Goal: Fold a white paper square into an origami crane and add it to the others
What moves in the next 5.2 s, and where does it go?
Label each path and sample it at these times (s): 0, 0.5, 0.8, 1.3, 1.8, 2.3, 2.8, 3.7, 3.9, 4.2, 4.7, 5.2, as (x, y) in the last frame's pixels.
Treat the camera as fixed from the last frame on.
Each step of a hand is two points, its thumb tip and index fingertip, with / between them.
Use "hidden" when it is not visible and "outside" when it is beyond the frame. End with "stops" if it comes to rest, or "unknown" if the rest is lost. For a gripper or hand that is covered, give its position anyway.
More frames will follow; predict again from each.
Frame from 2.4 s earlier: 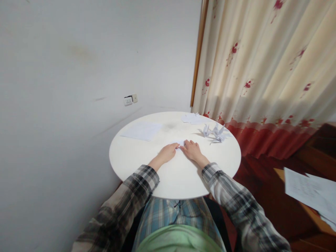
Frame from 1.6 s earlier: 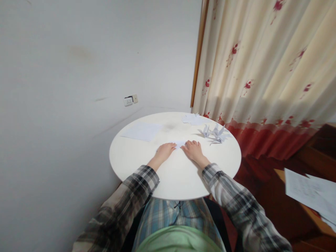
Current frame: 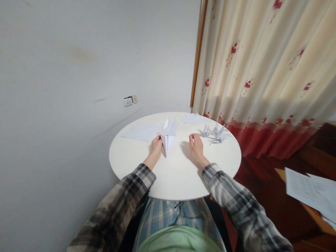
folded white origami paper: (169, 138) (177, 146) (177, 146) (177, 148) (178, 149) (180, 148) stops
left hand: (164, 139)/(167, 136) (174, 147)/(177, 145) (173, 137)/(179, 146) (177, 147)/(176, 144) (177, 148)/(177, 147) (176, 147)/(180, 145) (180, 152)/(183, 147) (179, 149)/(182, 147) stops
right hand: (191, 137)/(189, 137) (187, 139)/(186, 141) (188, 138)/(187, 141) (187, 138)/(189, 136) (183, 143)/(190, 134) (186, 145)/(192, 137) (190, 145)/(191, 139) (180, 146)/(179, 148) (181, 146)/(180, 147) stops

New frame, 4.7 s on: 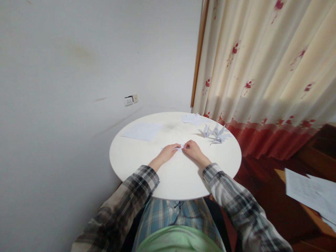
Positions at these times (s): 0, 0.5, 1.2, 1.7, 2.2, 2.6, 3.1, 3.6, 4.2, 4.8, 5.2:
right hand: (184, 149)/(184, 150) (184, 149)/(184, 148) (183, 150)/(183, 148) (181, 151)/(183, 147) (185, 148)/(186, 146) (185, 148)/(182, 146) (185, 148)/(182, 148) (186, 146)/(181, 144) (183, 148)/(181, 148) stops

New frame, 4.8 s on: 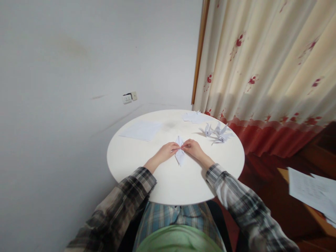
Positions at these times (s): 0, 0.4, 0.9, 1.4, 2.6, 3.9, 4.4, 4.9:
left hand: (178, 150)/(181, 150) (177, 151)/(180, 146) (178, 150)/(182, 148) (178, 150)/(182, 149) (179, 151)/(182, 149) (180, 153)/(182, 149) (182, 156)/(182, 151) (175, 152)/(184, 150)
right hand: (182, 148)/(182, 148) (182, 149)/(181, 147) (182, 150)/(182, 144) (182, 149)/(182, 144) (182, 155)/(183, 143) (183, 147)/(184, 144) (189, 145)/(190, 146) (184, 146)/(184, 146)

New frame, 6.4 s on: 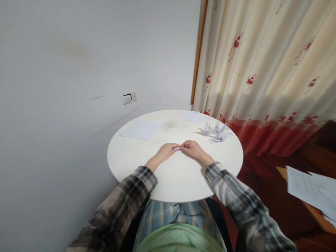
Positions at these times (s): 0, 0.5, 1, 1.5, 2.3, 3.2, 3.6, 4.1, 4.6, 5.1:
left hand: (179, 149)/(182, 148) (179, 150)/(179, 149) (180, 151)/(178, 150) (180, 152)/(182, 148) (180, 151)/(180, 149) (180, 152)/(182, 146) (179, 152)/(178, 139) (179, 155)/(177, 141) (179, 152)/(177, 134) (181, 148)/(181, 144)
right hand: (181, 148)/(181, 149) (182, 147)/(181, 149) (180, 149)/(180, 150) (181, 147)/(181, 150) (182, 147)/(187, 148) (178, 152)/(181, 149) (179, 152)/(178, 146) (182, 149)/(181, 142) (181, 150)/(181, 139) (181, 146)/(182, 139)

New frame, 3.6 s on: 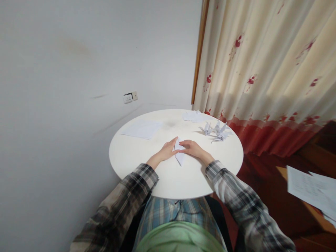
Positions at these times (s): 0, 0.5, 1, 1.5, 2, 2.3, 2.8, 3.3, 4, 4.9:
folded white origami paper: (179, 152) (179, 151) (179, 150) (177, 150) (176, 151) (177, 152) (177, 152) (176, 152) (175, 150) (188, 138)
left hand: (179, 151)/(179, 138) (179, 153)/(178, 140) (180, 151)/(177, 133) (181, 147)/(182, 143) (183, 149)/(184, 147) (183, 151)/(184, 148) (183, 151)/(184, 149) (183, 150)/(183, 148) (181, 147)/(181, 145) (183, 154)/(181, 153)
right hand: (180, 151)/(178, 145) (182, 148)/(181, 141) (182, 149)/(181, 138) (181, 144)/(182, 138) (187, 141)/(185, 140) (189, 139)/(188, 138) (191, 135)/(190, 139) (185, 139)/(187, 143) (181, 144)/(183, 147) (195, 134)/(195, 136)

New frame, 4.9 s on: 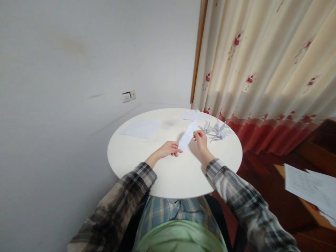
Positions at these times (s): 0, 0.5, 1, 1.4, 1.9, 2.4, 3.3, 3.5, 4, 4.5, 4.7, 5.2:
folded white origami paper: (187, 137) (189, 138) (181, 145) (181, 146) (183, 144) (184, 146) (184, 145) (184, 145) (182, 145) stops
left hand: (183, 152)/(181, 151) (183, 148)/(182, 150) (180, 142)/(177, 143) (178, 142)/(180, 139) (180, 144)/(181, 141) (181, 147)/(182, 140) (181, 146)/(182, 141) (181, 147)/(183, 141) (180, 144)/(180, 141) stops
right hand: (195, 132)/(195, 135) (194, 132)/(195, 134) (184, 140)/(186, 136) (184, 139)/(187, 138) (185, 139)/(186, 139) (185, 139)/(186, 138) (186, 139)/(186, 138) (185, 139)/(186, 138) (184, 140)/(185, 139) (181, 147)/(181, 140) (181, 143)/(184, 142) (182, 141)/(186, 143)

